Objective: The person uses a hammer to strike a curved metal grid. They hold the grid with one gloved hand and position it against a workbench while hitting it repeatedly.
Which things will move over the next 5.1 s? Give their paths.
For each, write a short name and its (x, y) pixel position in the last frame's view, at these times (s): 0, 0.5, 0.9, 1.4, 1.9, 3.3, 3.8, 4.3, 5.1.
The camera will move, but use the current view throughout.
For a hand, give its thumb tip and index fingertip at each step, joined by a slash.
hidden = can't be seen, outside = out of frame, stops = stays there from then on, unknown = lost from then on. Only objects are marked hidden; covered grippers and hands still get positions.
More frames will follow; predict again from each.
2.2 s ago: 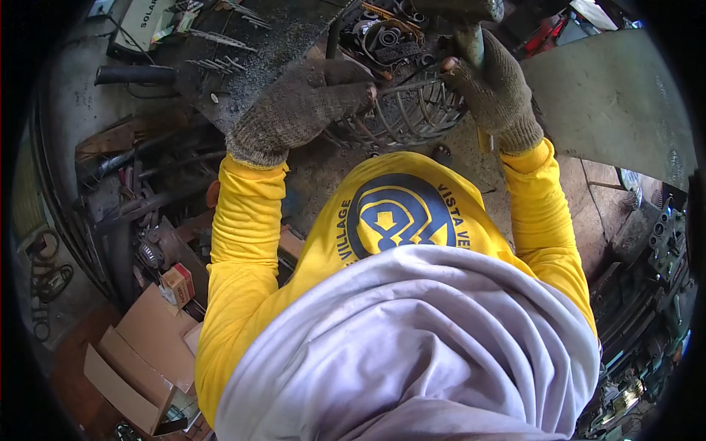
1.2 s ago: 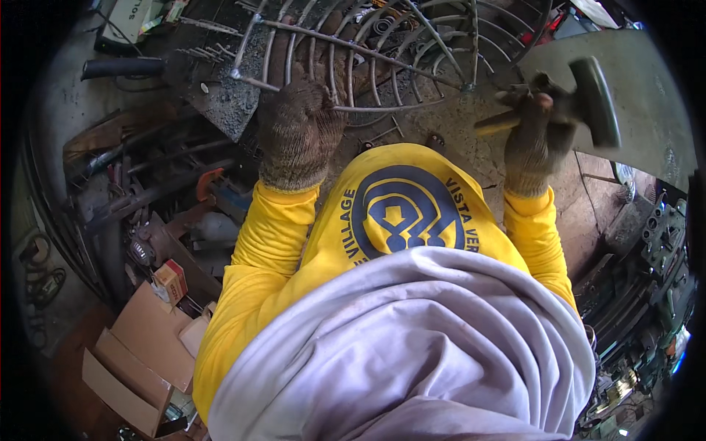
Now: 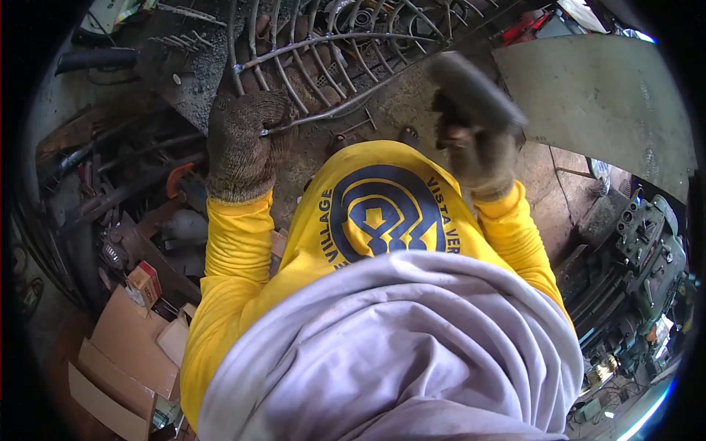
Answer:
curved metal rod grid: (336, 44) (330, 44) (320, 45) (315, 42) (325, 45) (350, 51) (372, 46) (386, 48) (346, 63)
steel hammer: (477, 94) (451, 86) (439, 82) (416, 79) (501, 63) (465, 23) (477, 17) (491, 13) (426, 88)
left hand: (266, 87)/(272, 72) (278, 118)/(277, 91) (282, 124)/(275, 69) (268, 113)/(269, 103) (235, 108)/(252, 45) (262, 69)/(227, 48) (258, 42)/(261, 39) (291, 54)/(283, 40) (323, 82)/(319, 82)
right hand: (466, 124)/(466, 76) (419, 122)/(414, 90) (418, 124)/(419, 93) (404, 117)/(407, 93) (461, 98)/(456, 59) (464, 43)/(444, 47) (478, 41)/(453, 38) (477, 31)/(459, 28) (408, 119)/(422, 92)

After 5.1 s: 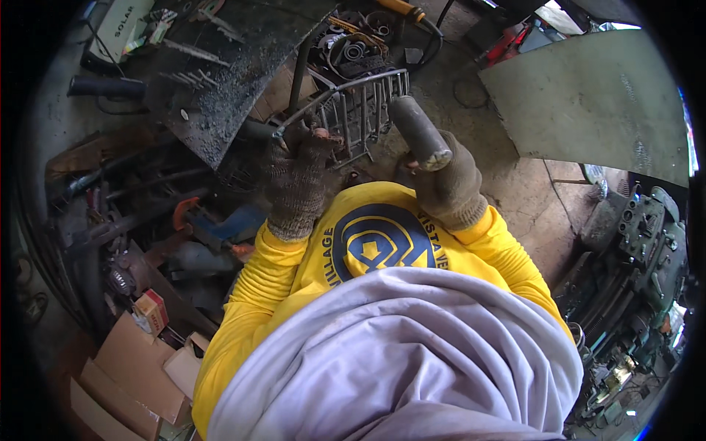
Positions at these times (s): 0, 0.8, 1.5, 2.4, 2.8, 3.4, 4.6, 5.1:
curved metal rod grid: (347, 114) (295, 148) (304, 156) (300, 138) (302, 136) (299, 141) (291, 139) (277, 126)
steel hammer: (419, 132) (393, 126) (361, 153) (429, 158) (355, 150) (498, 182) (361, 130) (394, 117)
left hand: (328, 132)/(325, 132) (263, 163)/(265, 155) (278, 176)/(271, 169) (265, 158)/(266, 155) (249, 162)/(240, 157) (245, 173)/(242, 151) (210, 193)/(217, 163) (243, 162)/(240, 165)
right hand: (405, 163)/(416, 137) (383, 163)/(393, 148) (364, 192)/(375, 168) (357, 207)/(367, 167) (349, 190)/(364, 163) (370, 188)/(375, 155) (347, 174)/(361, 145) (361, 169)/(365, 138)

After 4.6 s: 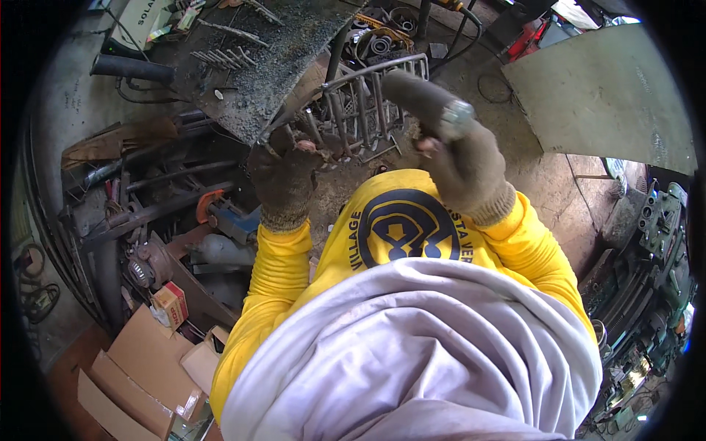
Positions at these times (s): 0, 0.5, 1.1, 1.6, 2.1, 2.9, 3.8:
curved metal rod grid: (353, 110) (339, 96) (335, 95) (358, 116) (379, 114) (375, 95) (364, 93)
steel hammer: (427, 103) (464, 90) (461, 71) (475, 35) (483, 37) (482, 87) (427, 83)
left hand: (263, 161)/(274, 129) (302, 130)/(298, 133) (287, 133)/(276, 117) (252, 127)/(265, 113) (281, 114)/(300, 108) (324, 112)/(321, 107) (308, 116)/(297, 104)
right hand: (414, 144)/(425, 118) (435, 135)/(435, 109) (438, 113)/(438, 89) (469, 73)/(456, 50) (472, 62)/(456, 56) (446, 137)/(444, 103) (429, 123)/(412, 106)

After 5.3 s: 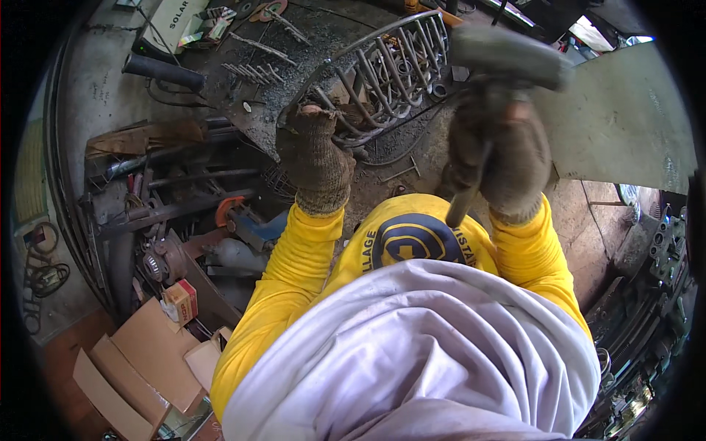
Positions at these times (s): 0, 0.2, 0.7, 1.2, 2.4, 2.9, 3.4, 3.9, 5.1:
curved metal rod grid: (377, 79) (387, 62) (360, 69) (375, 66) (383, 70) (384, 71) (370, 66) (377, 76) (389, 97)
steel hammer: (507, 61) (373, 127) (441, 62) (516, 48) (517, 43) (578, 59) (483, 61) (484, 61) (534, 121)
left hand: (351, 121)/(324, 105) (335, 114)/(319, 95) (328, 115)/(312, 96) (333, 110)/(324, 93) (324, 114)/(324, 97) (347, 119)/(325, 98) (342, 103)/(316, 86) (312, 110)/(296, 94) (349, 121)/(344, 107)
right hand: (491, 98)/(461, 102) (397, 164)/(391, 164) (447, 98)/(426, 110) (520, 84)/(481, 93) (527, 79)/(493, 81) (541, 96)/(501, 99) (494, 90)/(462, 110) (492, 89)/(466, 101) (450, 146)/(458, 110)

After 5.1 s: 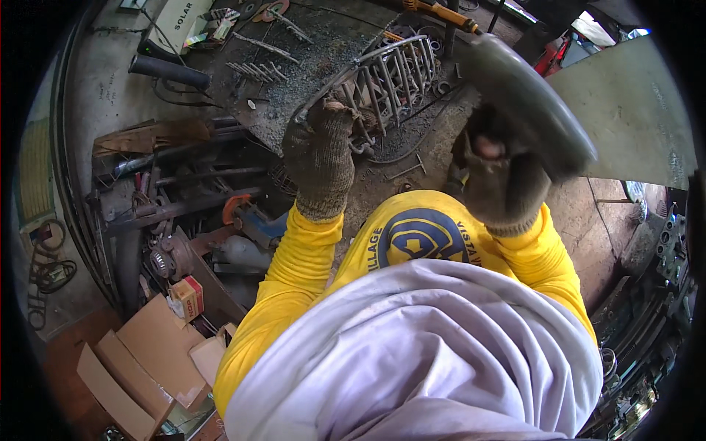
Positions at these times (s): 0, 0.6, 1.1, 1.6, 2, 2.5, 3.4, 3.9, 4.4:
curved metal rod grid: (381, 88) (373, 96) (378, 111) (388, 119) (400, 136) (402, 140) (371, 90) (380, 70) (378, 61)
steel hammer: (524, 105) (422, 81) (508, 65) (519, 61) (480, 48) (492, 64) (456, 65) (512, 42) (493, 32)
left hand: (342, 113)/(337, 100) (329, 119)/(322, 104) (290, 119)/(294, 108) (327, 126)/(319, 113) (316, 132)/(319, 125) (295, 135)/(295, 89) (356, 132)/(344, 111) (359, 121)/(344, 98) (359, 114)/(345, 94)
right hand: (440, 132)/(447, 97) (416, 124)/(428, 95) (495, 90)/(488, 89) (508, 84)/(498, 69) (485, 72)/(463, 68) (488, 100)/(476, 82) (456, 99)/(437, 95) (489, 78)/(458, 78) (453, 80)/(435, 86)

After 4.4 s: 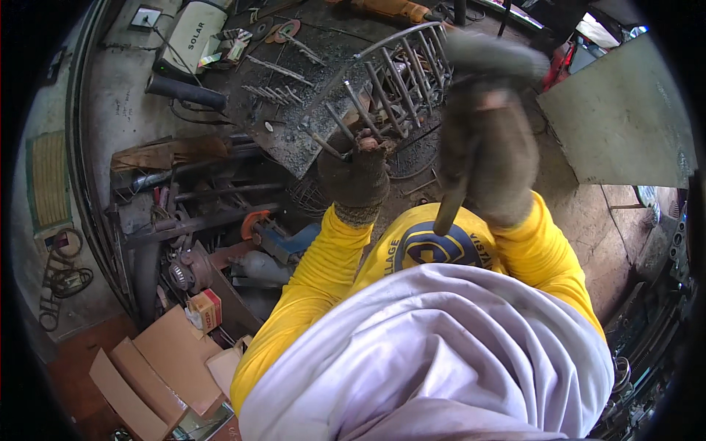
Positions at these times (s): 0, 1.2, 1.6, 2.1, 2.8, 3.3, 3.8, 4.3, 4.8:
curved metal rod grid: (386, 88) (427, 103) (438, 133) (424, 163) (405, 160) (380, 123) (361, 100) (336, 104) (342, 121)
steel hammer: (494, 58) (477, 130) (491, 98) (461, 94) (472, 175) (486, 85) (465, 145) (422, 153) (442, 136)
left hand: (370, 142)/(357, 122) (422, 163)/(394, 149) (280, 154)/(359, 114) (318, 183)/(387, 190) (374, 148)/(386, 122) (339, 124)/(341, 97) (312, 98)/(306, 80) (351, 117)/(331, 99) (348, 111)/(320, 95)
right hand: (456, 111)/(440, 116) (472, 111)/(466, 96) (474, 99)/(464, 85) (441, 106)/(430, 99) (416, 120)/(415, 124) (486, 100)/(485, 107) (457, 184)/(466, 156) (431, 198)/(437, 162) (440, 180)/(445, 154)

